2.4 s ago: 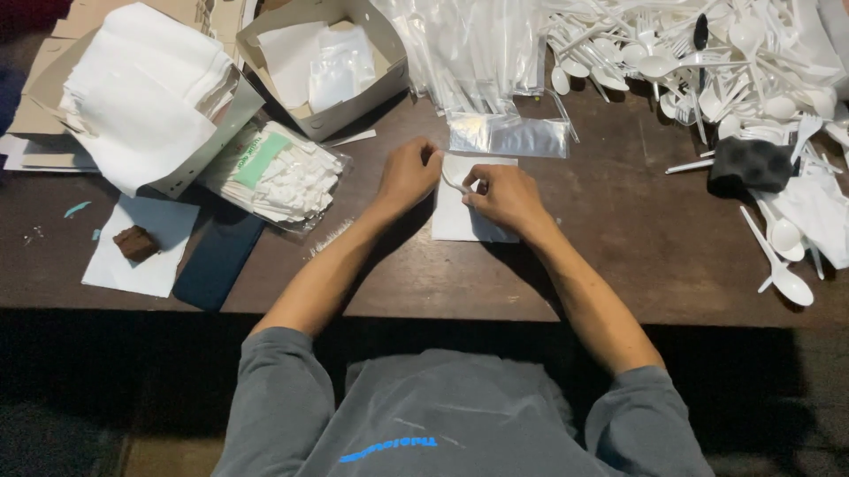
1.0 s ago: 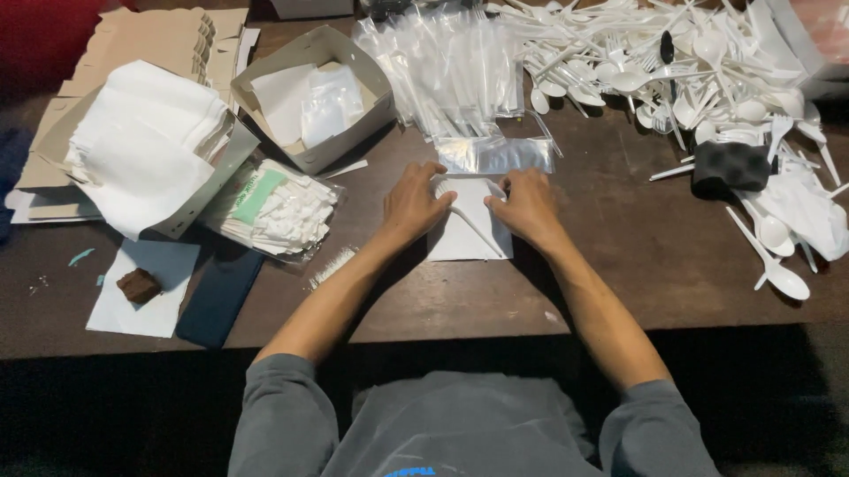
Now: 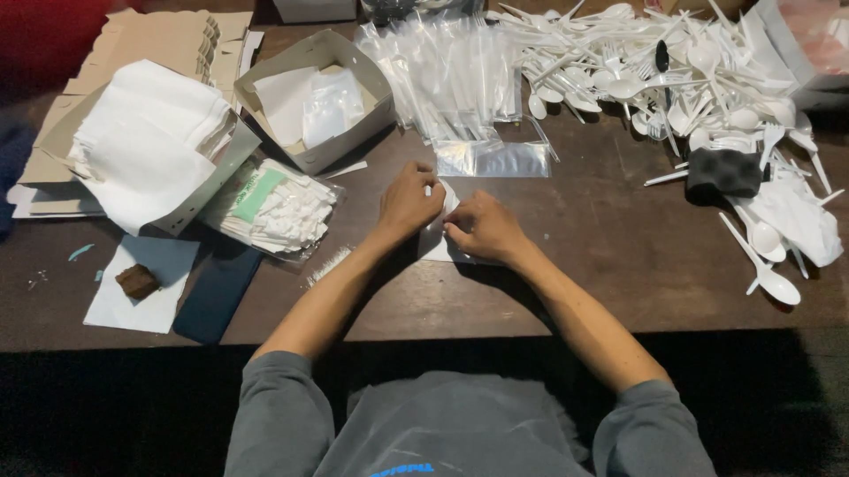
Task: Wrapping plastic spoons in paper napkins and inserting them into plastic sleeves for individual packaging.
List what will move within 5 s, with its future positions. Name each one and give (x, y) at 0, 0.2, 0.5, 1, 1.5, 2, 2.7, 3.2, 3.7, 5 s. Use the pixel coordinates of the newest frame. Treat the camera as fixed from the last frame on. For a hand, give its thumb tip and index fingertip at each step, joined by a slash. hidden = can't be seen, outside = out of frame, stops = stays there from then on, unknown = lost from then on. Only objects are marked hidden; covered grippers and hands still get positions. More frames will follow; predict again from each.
white paper napkin: (443, 225) (442, 226) (450, 226) (451, 225) (449, 225) (449, 219) (454, 204) (456, 208) (449, 201) (447, 181)
left hand: (439, 187)/(438, 192) (451, 203)/(435, 183) (450, 203)/(437, 189) (448, 204)/(439, 163) (445, 203)/(443, 178) (440, 204)/(438, 186) (452, 204)/(464, 175) (449, 205)/(455, 184) (445, 193)/(440, 176) (436, 173)/(417, 124)
right hand: (446, 229)/(447, 225) (446, 230)/(447, 227) (452, 209)/(459, 202) (460, 215)/(461, 209) (460, 216)/(463, 207) (459, 217)/(454, 195) (464, 201)/(454, 192) (466, 206)/(455, 192) (472, 200)/(465, 186) (480, 187)/(465, 174)

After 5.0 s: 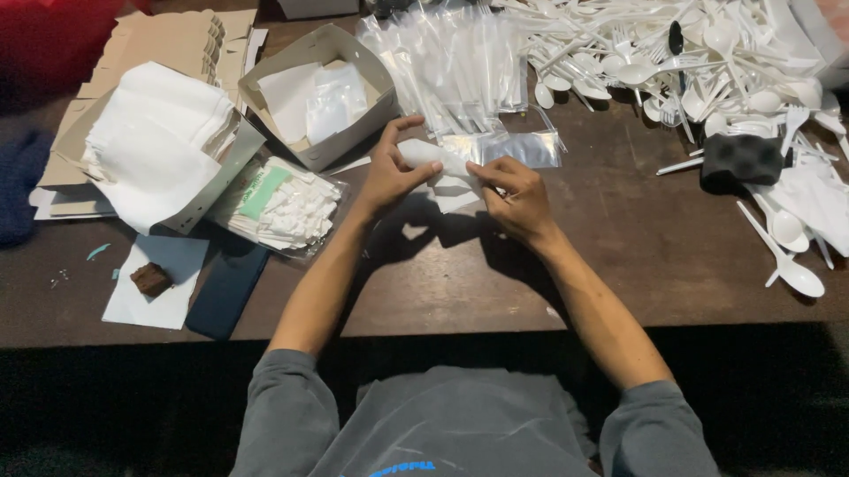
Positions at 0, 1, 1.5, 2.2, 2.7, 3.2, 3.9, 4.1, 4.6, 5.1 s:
white paper napkin: (450, 175) (451, 192) (451, 192) (452, 196) (432, 160) (399, 138) (379, 116) (378, 114) (385, 118) (381, 131)
clear plastic sleeve: (501, 148) (501, 148) (501, 148) (501, 148) (501, 148) (502, 158) (469, 129) (468, 130) (484, 141) (482, 149)
left hand: (438, 168)/(418, 119) (441, 165)/(440, 151) (446, 199)/(442, 135) (453, 208)/(457, 184) (424, 174)/(422, 155) (405, 145)/(399, 127) (384, 129)/(375, 112) (383, 128)/(372, 110) (380, 130)/(372, 108) (372, 137)/(369, 114)
right hand: (483, 181)/(467, 168) (470, 190)/(459, 182) (460, 206)/(461, 183) (461, 202)/(465, 197) (458, 159)/(455, 146) (465, 159)/(476, 149) (485, 121)/(472, 107) (472, 130)/(477, 118) (486, 121)/(488, 133) (476, 139)/(485, 147)

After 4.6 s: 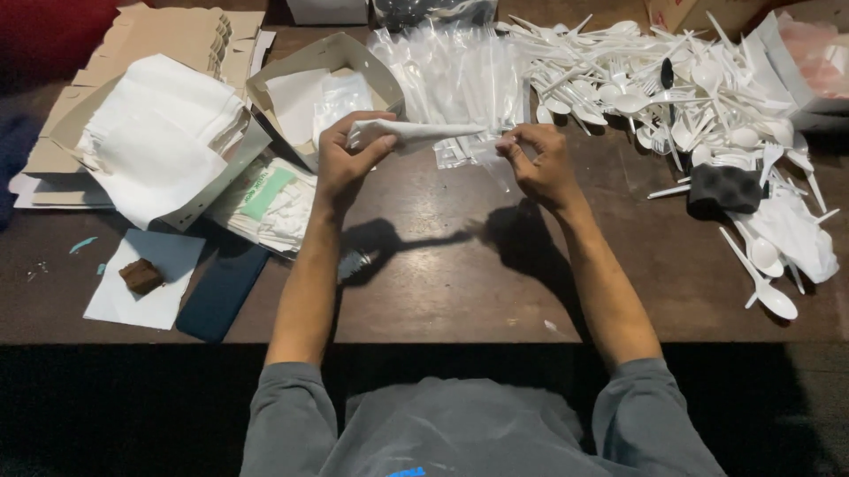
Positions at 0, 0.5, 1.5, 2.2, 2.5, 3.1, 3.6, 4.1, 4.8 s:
white paper napkin: (417, 131) (415, 144) (409, 155) (469, 200) (476, 197) stops
clear plastic sleeve: (496, 159) (494, 167) (488, 180) (510, 149) (506, 167) (494, 169) (486, 166) (476, 176) (456, 167)
left hand: (396, 142)/(390, 121) (390, 149)/(388, 126) (388, 160)/(389, 143) (448, 199)/(434, 187) (446, 176)/(429, 156) (495, 143)/(488, 138) (490, 159)/(477, 141) (490, 170)/(485, 160) (461, 142)/(462, 141)
right hand: (498, 140)/(498, 151) (487, 157)/(495, 164) (469, 181)/(477, 186) (513, 138)/(517, 151) (501, 144)/(506, 156) (512, 139)/(511, 145) (498, 145)/(509, 127) (515, 140)/(542, 105) (505, 135)/(501, 122)

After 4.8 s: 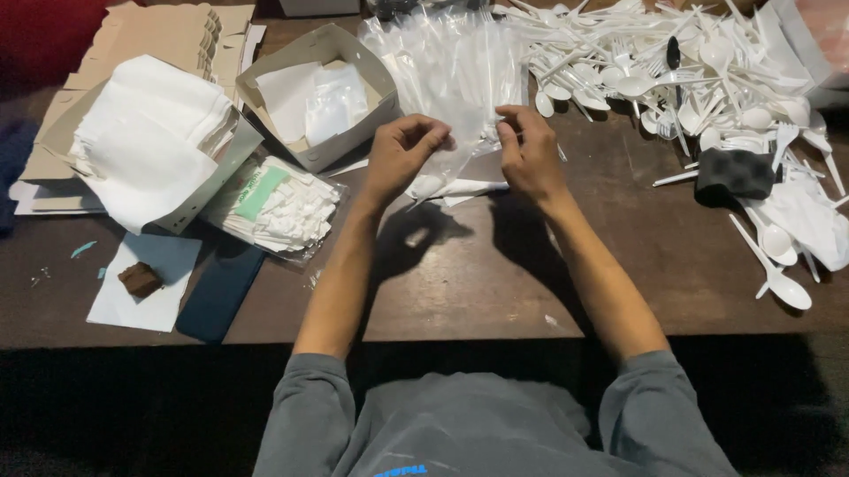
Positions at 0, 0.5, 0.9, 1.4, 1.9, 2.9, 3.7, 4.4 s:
white paper napkin: (459, 188) (426, 190) (433, 170) (512, 28) (487, 36) (438, 93) (450, 101) (458, 114)
clear plastic sleeve: (447, 156) (405, 166) (401, 164) (425, 171) (427, 173) (416, 156) (436, 137) (449, 136)
left hand: (453, 130)/(454, 128) (423, 120)/(425, 118) (415, 118)/(417, 116) (437, 131)/(437, 132) (443, 135)/(441, 137) (428, 125)/(416, 126) (446, 163)/(438, 127) (443, 149)/(441, 127)
right hand: (501, 121)/(497, 107) (432, 188)/(440, 177) (438, 163)/(443, 149) (548, 25)/(561, 3) (524, 21)/(535, 19) (462, 82)/(480, 71) (477, 90)/(498, 75) (467, 114)/(464, 79)

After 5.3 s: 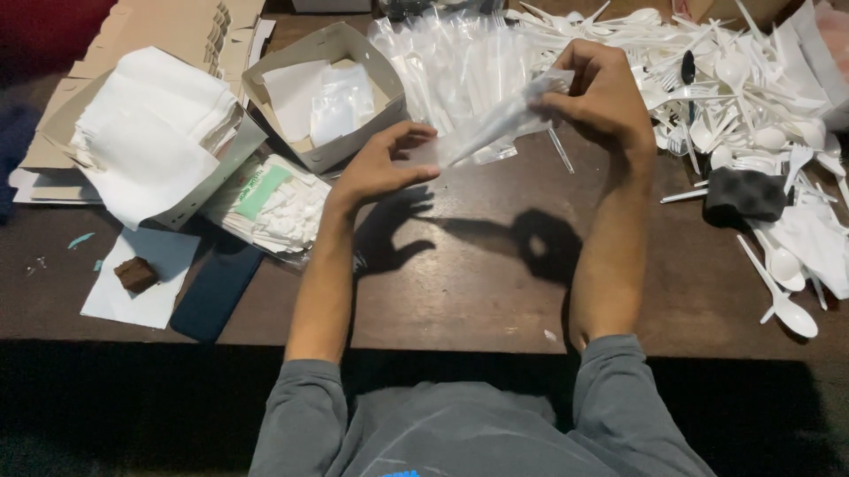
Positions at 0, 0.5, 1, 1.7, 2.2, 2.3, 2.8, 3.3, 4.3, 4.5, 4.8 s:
white paper napkin: (501, 123) (474, 131) (468, 133) (468, 141) (482, 160) (481, 162) (446, 153) (417, 131) (416, 144) (411, 141) (414, 132)
clear plastic sleeve: (486, 133) (467, 141) (462, 142) (462, 150) (480, 168) (480, 168) (446, 155) (417, 135) (417, 144) (411, 141) (414, 132)
left hand: (439, 172)/(438, 137) (455, 177)/(454, 162) (455, 168)/(451, 150) (454, 177)/(452, 143) (464, 157)/(470, 131) (462, 150)/(467, 147) (423, 118)/(420, 118) (375, 100)/(368, 103) (376, 97)/(354, 93) (365, 96)/(343, 93) (352, 91)/(341, 81)
right hand: (528, 108)/(554, 84) (494, 109)/(506, 101) (485, 113)/(507, 94) (505, 112)/(508, 90) (499, 115)/(489, 113) (492, 119)/(483, 117) (455, 144)/(462, 80) (450, 177)/(460, 163) (452, 169)/(465, 173) (450, 177)/(461, 172) (464, 166)/(475, 166)

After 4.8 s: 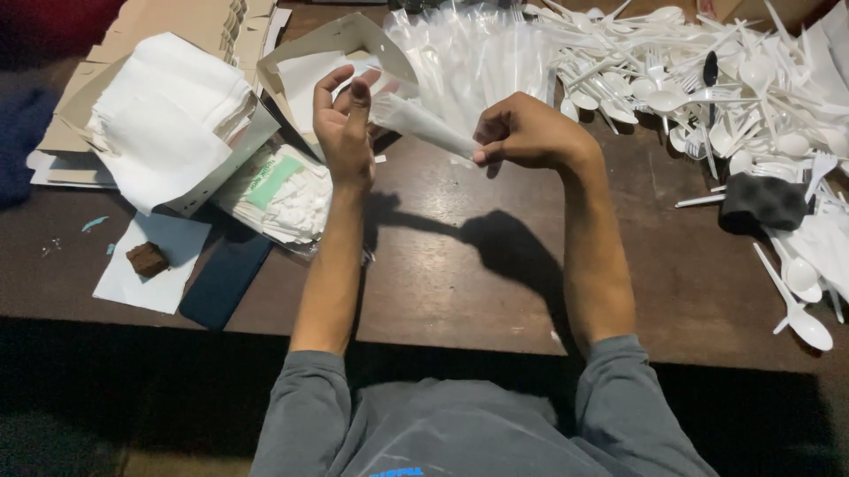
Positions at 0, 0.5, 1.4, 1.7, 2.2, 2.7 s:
white paper napkin: (422, 126) (451, 118) (466, 170) (486, 189) (477, 193) (529, 229)
clear plastic sleeve: (422, 126) (449, 117) (466, 170) (491, 197) (482, 197) (533, 229)
left hand: (361, 83)/(350, 72) (362, 86)/(350, 67) (451, 125)/(432, 95) (488, 149)/(476, 119) (469, 147)/(461, 122) (543, 183)/(544, 157)
right hand: (471, 162)/(482, 162) (498, 155)/(505, 150) (504, 231)/(514, 222) (482, 201)/(493, 171) (491, 225)/(505, 223) (525, 255)/(547, 261)

